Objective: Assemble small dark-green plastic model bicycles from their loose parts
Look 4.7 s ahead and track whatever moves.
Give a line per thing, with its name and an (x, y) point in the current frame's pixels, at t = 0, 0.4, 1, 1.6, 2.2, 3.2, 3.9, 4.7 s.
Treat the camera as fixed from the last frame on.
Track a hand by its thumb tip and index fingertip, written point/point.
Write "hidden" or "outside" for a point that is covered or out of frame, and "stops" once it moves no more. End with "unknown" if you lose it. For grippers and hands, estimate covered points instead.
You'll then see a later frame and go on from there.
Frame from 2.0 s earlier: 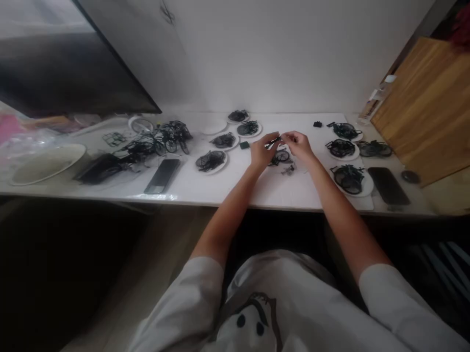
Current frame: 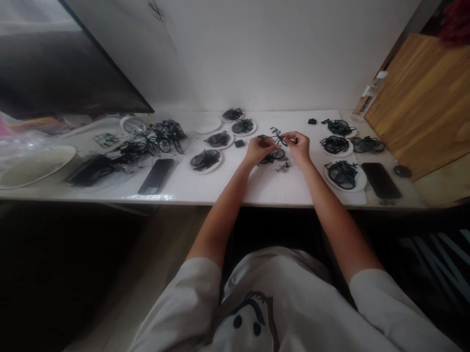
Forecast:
small black screwdriver: (292, 140) (293, 137) (298, 137) stops
right hand: (281, 136)/(282, 137) (287, 129)/(284, 133) unknown

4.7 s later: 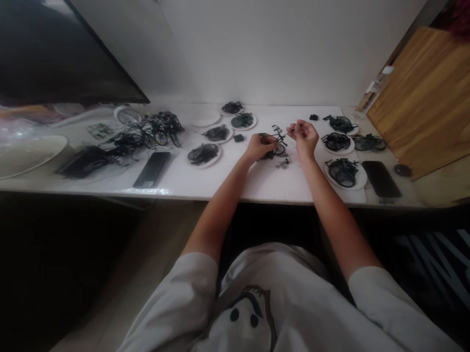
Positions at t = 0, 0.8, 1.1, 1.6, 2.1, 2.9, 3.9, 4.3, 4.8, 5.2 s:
dark-green model bicycle frame: (277, 135) (277, 137) (277, 137) (277, 137) (277, 138) (268, 130) (262, 127) stops
black spoked model wheel: (280, 149) (280, 149) (280, 149) (280, 149) (280, 149) (280, 149) (282, 144) (284, 132) stops
small black screwdriver: (300, 130) (299, 132) (299, 133) (299, 133) (299, 133) (294, 137) (287, 144) (294, 135) stops
left hand: (279, 146)/(275, 141) (280, 147)/(274, 143) (280, 146)/(275, 143) (280, 146)/(275, 143) (280, 147)/(276, 143) (273, 139)/(270, 136) (270, 134)/(265, 132) (268, 130)/(262, 130) (272, 133)/(267, 132) (272, 134)/(268, 133)
right hand: (295, 118)/(297, 123) (293, 119)/(297, 125) (293, 119)/(297, 127) (293, 119)/(297, 128) (293, 119)/(298, 130) (290, 128)/(287, 134) (277, 145)/(283, 147) (285, 123)/(290, 137) stops

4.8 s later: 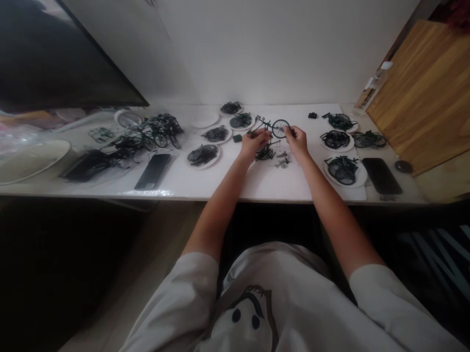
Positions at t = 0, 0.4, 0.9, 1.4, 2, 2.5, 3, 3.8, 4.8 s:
dark-green model bicycle frame: (261, 125) (261, 125) (262, 125) (261, 126) (262, 126) (262, 126) (262, 126) (246, 123) (249, 126)
black spoked model wheel: (281, 129) (280, 129) (279, 129) (279, 130) (279, 129) (278, 130) (279, 129) (259, 123) (260, 124)
small black screwdriver: (292, 132) (291, 132) (289, 133) (289, 133) (289, 134) (288, 135) (288, 134) (280, 140) (281, 144)
left hand: (271, 132)/(266, 131) (271, 133)/(267, 132) (270, 132)/(266, 132) (270, 133)/(266, 133) (271, 133)/(267, 133) (270, 132)/(267, 133) (272, 133)/(269, 133) (256, 125)/(254, 128) (259, 125)/(256, 130)
right hand: (284, 122)/(287, 136) (284, 124)/(287, 136) (279, 125)/(284, 136) (281, 126)/(285, 136) (281, 125)/(285, 138) (278, 128)/(280, 136) (279, 127)/(281, 134) (280, 130)/(281, 138) (272, 147)/(273, 148)

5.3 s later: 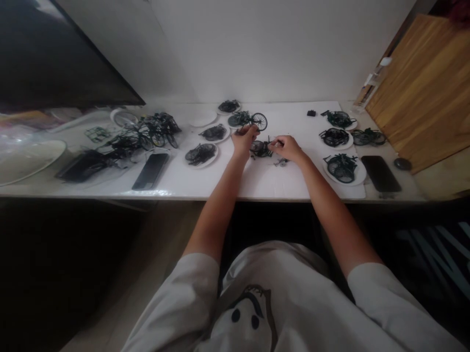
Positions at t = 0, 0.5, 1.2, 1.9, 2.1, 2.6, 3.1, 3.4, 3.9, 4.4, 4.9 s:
small black screwdriver: (279, 143) (290, 134) (292, 138) (291, 139) (287, 144) (289, 140) (287, 143) (287, 139) stops
right hand: (269, 147)/(271, 147) (282, 132)/(284, 134) (283, 143)/(286, 143) (283, 146)/(284, 145) (277, 152)/(283, 151) (283, 144)/(283, 144) (280, 149)/(280, 147) (277, 153)/(283, 153) (277, 155)/(280, 154) (267, 166)/(269, 161) (264, 157)/(268, 157)

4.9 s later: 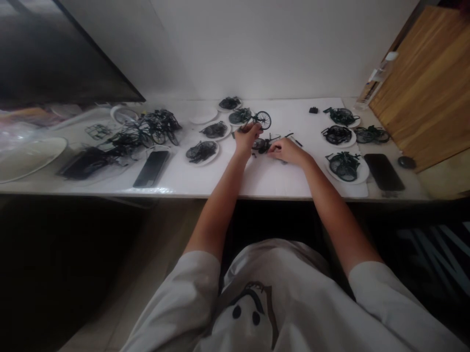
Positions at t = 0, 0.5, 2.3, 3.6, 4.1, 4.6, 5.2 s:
bunch of dark-green bicycle parts with wheel: (261, 146) (261, 146) (261, 146) (266, 146) (270, 145) (271, 144) (274, 145)
right hand: (266, 155)/(269, 155) (271, 138)/(273, 143) (268, 149)/(269, 144) (262, 153)/(260, 151) (266, 151)/(266, 149) (269, 149)/(269, 149) (276, 139)/(273, 140)

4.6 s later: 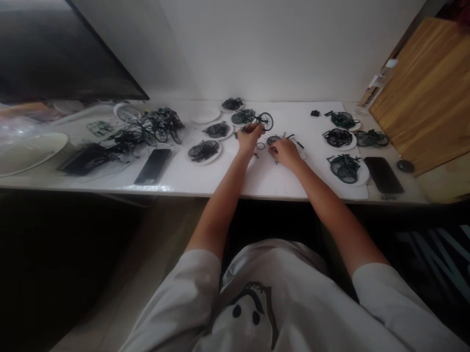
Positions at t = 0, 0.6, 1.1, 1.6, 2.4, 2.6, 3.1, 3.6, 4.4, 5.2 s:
dark-green model bicycle frame: (253, 122) (256, 122) (259, 122) (263, 122) (266, 124) stops
black spoked model wheel: (265, 121) (270, 121) (271, 124) (276, 126) (278, 128) (278, 128) stops
left hand: (264, 124)/(261, 129) (267, 124)/(265, 127) (268, 125)/(266, 128) (273, 128)/(269, 130) (274, 130)/(270, 131) (275, 130)/(271, 131) (280, 139)/(273, 136) stops
right hand: (271, 150)/(270, 150) (278, 140)/(275, 141) (276, 140)/(278, 144) (278, 129)/(284, 136) (276, 132)/(282, 138) (276, 132)/(283, 138) (278, 127)/(286, 133) (278, 127)/(287, 121) (277, 129)/(284, 126) (287, 123)/(288, 126)

